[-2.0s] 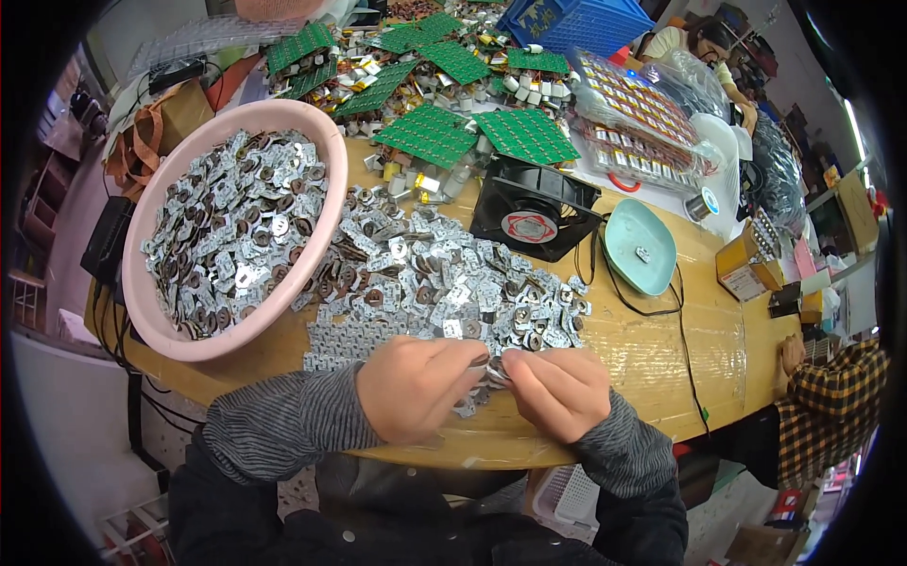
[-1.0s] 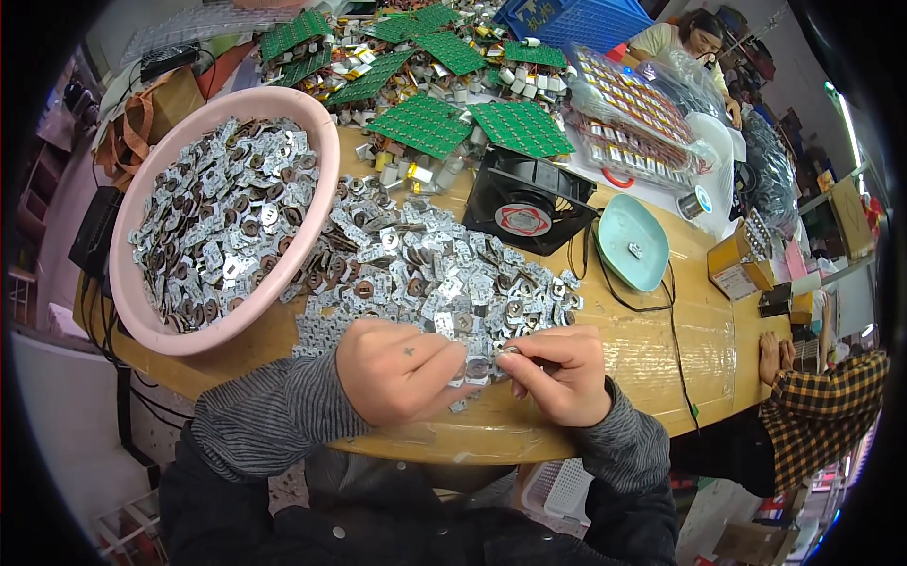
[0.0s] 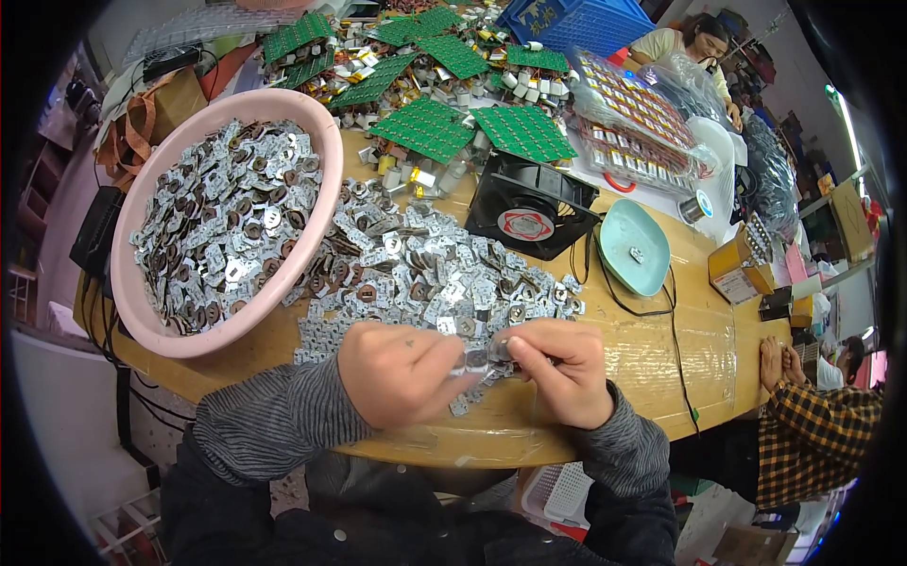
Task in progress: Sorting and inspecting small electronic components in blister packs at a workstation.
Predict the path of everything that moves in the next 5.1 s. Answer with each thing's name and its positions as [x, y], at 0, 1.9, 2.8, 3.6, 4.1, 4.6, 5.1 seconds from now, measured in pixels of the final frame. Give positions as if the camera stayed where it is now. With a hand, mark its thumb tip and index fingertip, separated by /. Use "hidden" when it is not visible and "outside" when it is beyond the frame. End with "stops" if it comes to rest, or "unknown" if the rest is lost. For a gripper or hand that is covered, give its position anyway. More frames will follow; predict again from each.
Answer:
bunch of small white circuit boards: [465, 362] [461, 363] [468, 374] [467, 374] [454, 400] [457, 363] [463, 379]
small white circuit board: [500, 347] [501, 357] [489, 351] [488, 375] [472, 392] [493, 360] [498, 359]
left hand: [458, 376]/[448, 351] [452, 381]/[466, 348] [452, 381]/[462, 351] [465, 383]/[470, 370] [465, 418]/[487, 359] [462, 374]/[470, 353] [455, 377]/[463, 352]
right hand: [514, 340]/[506, 339] [506, 365]/[495, 357] [492, 362]/[487, 353] [496, 379]/[494, 367] [481, 396]/[479, 382] [500, 366]/[497, 352] [500, 364]/[494, 355]

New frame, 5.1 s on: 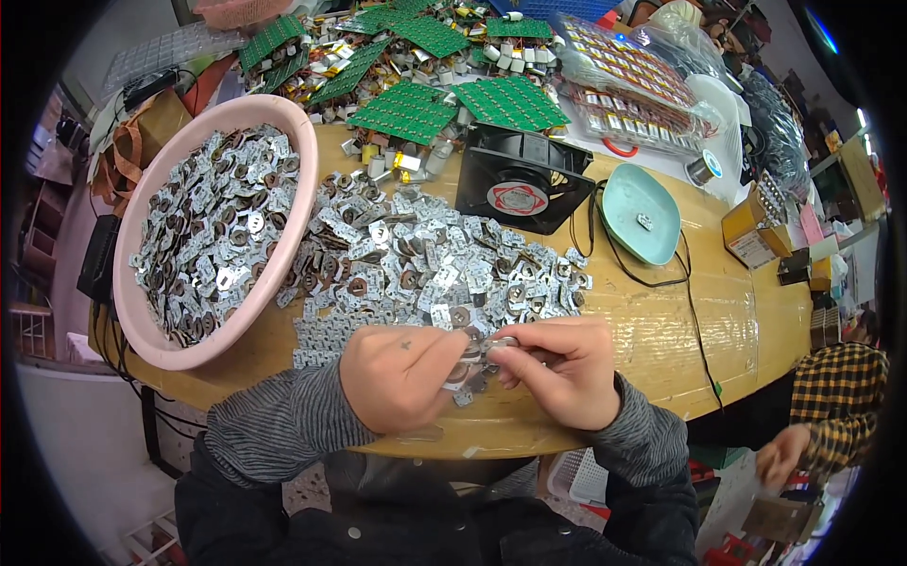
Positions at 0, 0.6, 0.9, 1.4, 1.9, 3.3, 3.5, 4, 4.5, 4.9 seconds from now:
bunch of small white circuit boards: [462, 369] [464, 380] [465, 381] [474, 371] [452, 371] [456, 389] [459, 392] stops
small white circuit board: [643, 221] [643, 221] [643, 221] [643, 221] [643, 221] [659, 227] [658, 228] [683, 220] [693, 220] [673, 277]
left hand: [455, 367]/[459, 341] [451, 372]/[457, 344] [443, 375]/[453, 344] [439, 383]/[457, 351] [448, 374]/[462, 351] [447, 393]/[471, 371] [451, 395]/[476, 374] stops
right hand: [500, 351]/[494, 342] [496, 354]/[488, 345] [495, 356]/[487, 347] [488, 354]/[484, 343] [493, 306]/[503, 298] [686, 259]/[698, 254] [679, 245]/[690, 250] [702, 238]/[709, 238] [712, 246]/[726, 239] [730, 309]/[733, 309]

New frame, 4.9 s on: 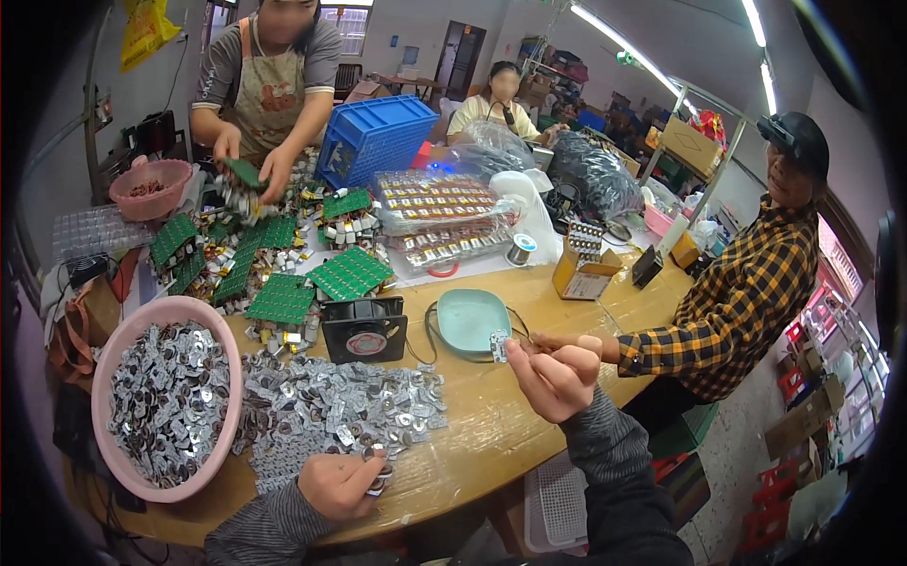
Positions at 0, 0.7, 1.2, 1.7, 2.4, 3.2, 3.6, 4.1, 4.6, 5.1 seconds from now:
bunch of small white circuit boards: [380, 477] [380, 475] [380, 474] [379, 474] [371, 473] [370, 471] [355, 459] stops
small white circuit board: [500, 345] [510, 335] [520, 323] [537, 319] [539, 327] hidden hidden hidden hidden hidden
left hand: [371, 485]/[380, 462] [369, 486]/[380, 458] [372, 482]/[380, 459] [373, 481]/[378, 463] [369, 477]/[373, 460] [366, 476]/[370, 457] [355, 464]/[356, 447] [358, 470]/[361, 450] [359, 463]/[365, 434] [349, 468]/[355, 442]
right hand: [524, 346]/[508, 347] [523, 344]/[519, 336] [523, 331]/[529, 319] [541, 330]/[547, 324] [553, 337]/[552, 337] [529, 321]/[517, 318] [423, 539]/[417, 535] outside [358, 545]/[354, 520] outside

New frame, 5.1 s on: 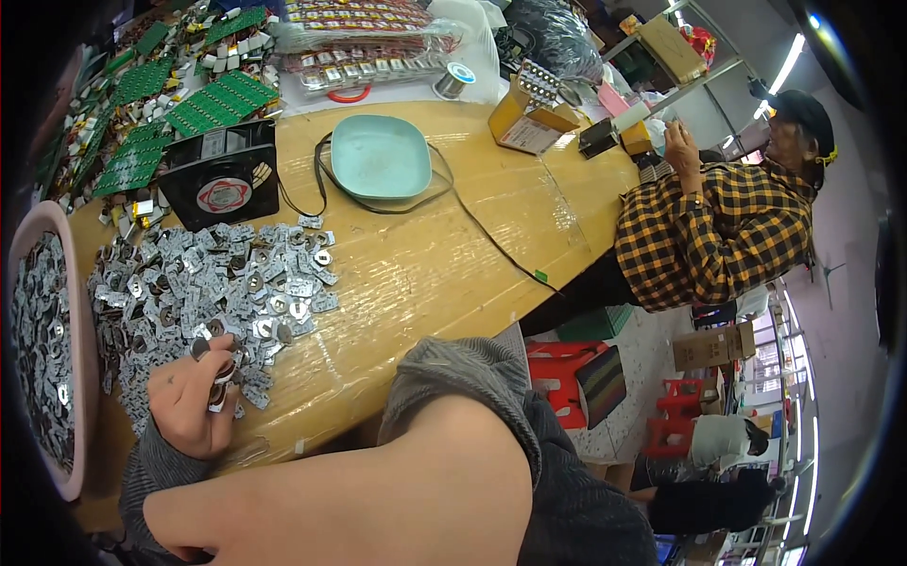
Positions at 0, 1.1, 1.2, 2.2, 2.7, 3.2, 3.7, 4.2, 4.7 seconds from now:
bunch of small white circuit boards: [221, 382] [221, 364] [223, 366] [246, 387] [205, 369] [190, 378] [205, 375] [196, 368] [167, 365]
small white circuit board: hidden hidden hidden [224, 354] [227, 343] [210, 349] [223, 337] [236, 326] [203, 328]
left hand: [222, 387]/[218, 353] [231, 330]/[232, 288] [240, 334]/[242, 295] [244, 396]/[239, 363] [215, 366]/[227, 339] [201, 376]/[211, 355] [214, 375]/[217, 352] [236, 380]/[205, 330] [190, 349]/[183, 340]
right hand: outside outside outside [236, 359]/[219, 347] [242, 329]/[231, 322] [233, 346]/[223, 332] [234, 362]/[223, 349] [252, 323]/[243, 308] [229, 331]/[223, 315]

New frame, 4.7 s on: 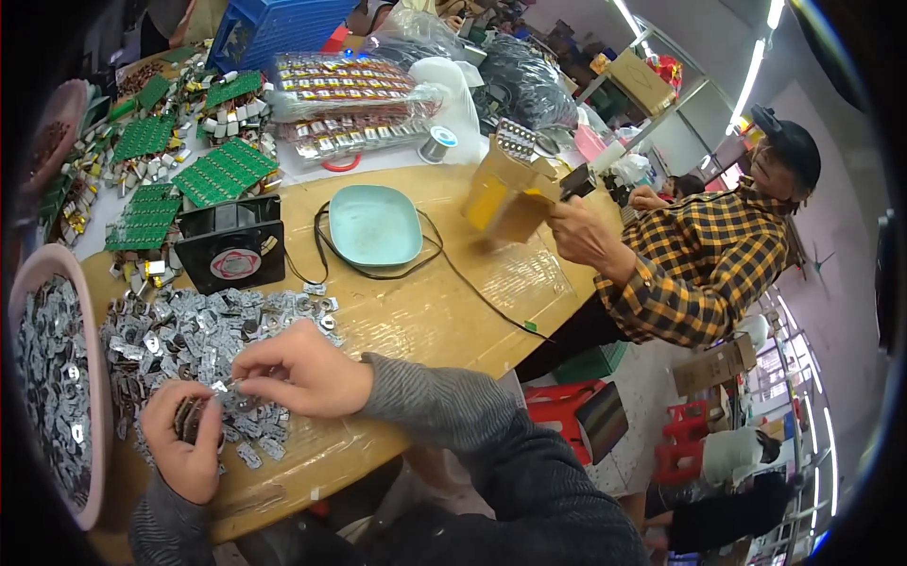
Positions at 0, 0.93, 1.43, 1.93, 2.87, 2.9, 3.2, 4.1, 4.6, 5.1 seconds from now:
bunch of small white circuit boards: [188, 417] [217, 422] [242, 443] [248, 446] [212, 413] [211, 413] [220, 418] [227, 401] [245, 406] [250, 407]
small white circuit board: [224, 386] [249, 383] [258, 398] [258, 392] [253, 382] [253, 382] [250, 394] [251, 375] [257, 384] [257, 384]
left hand: [211, 404]/[204, 396] [231, 407]/[226, 388] [231, 446]/[233, 399] [245, 442]/[240, 403] [235, 403]/[233, 384] [234, 403]/[233, 385] [236, 406]/[235, 391] [233, 408]/[230, 384] [234, 427]/[230, 392] [231, 428]/[228, 395]
right hand: [249, 390]/[242, 376] [256, 383]/[246, 367] [265, 393]/[255, 383] [263, 385]/[254, 377] [263, 381]/[263, 381] [263, 380]/[263, 380] [260, 395]/[258, 386] [256, 379]/[250, 373] [263, 388]/[257, 376] [262, 389]/[259, 381]

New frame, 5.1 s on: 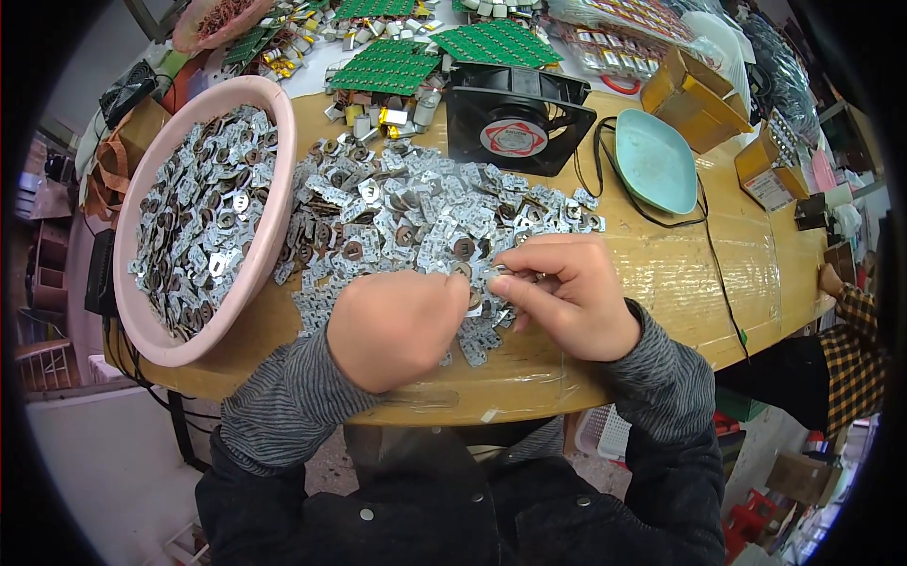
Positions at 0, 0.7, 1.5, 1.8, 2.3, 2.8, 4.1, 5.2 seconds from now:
bunch of small white circuit boards: [471, 299] [458, 293] [461, 293] [459, 286] hidden hidden [470, 300] [477, 316]
small white circuit board: [495, 277] [505, 255] [489, 285] [494, 282] [500, 272] [500, 271] [497, 293] [497, 285]
left hand: [434, 312]/[451, 276] [458, 312]/[463, 281] [456, 308]/[464, 281] [453, 301]/[458, 276] [437, 304]/[454, 271] [437, 311]/[454, 279] [458, 316]/[468, 282] [441, 323]/[460, 287]
right hand: [499, 285]/[496, 275] [519, 261]/[508, 246] [512, 289]/[500, 277] [519, 280]/[506, 264] [505, 279]/[501, 277] [505, 278]/[496, 274] [517, 295]/[507, 282] [511, 291]/[508, 287]

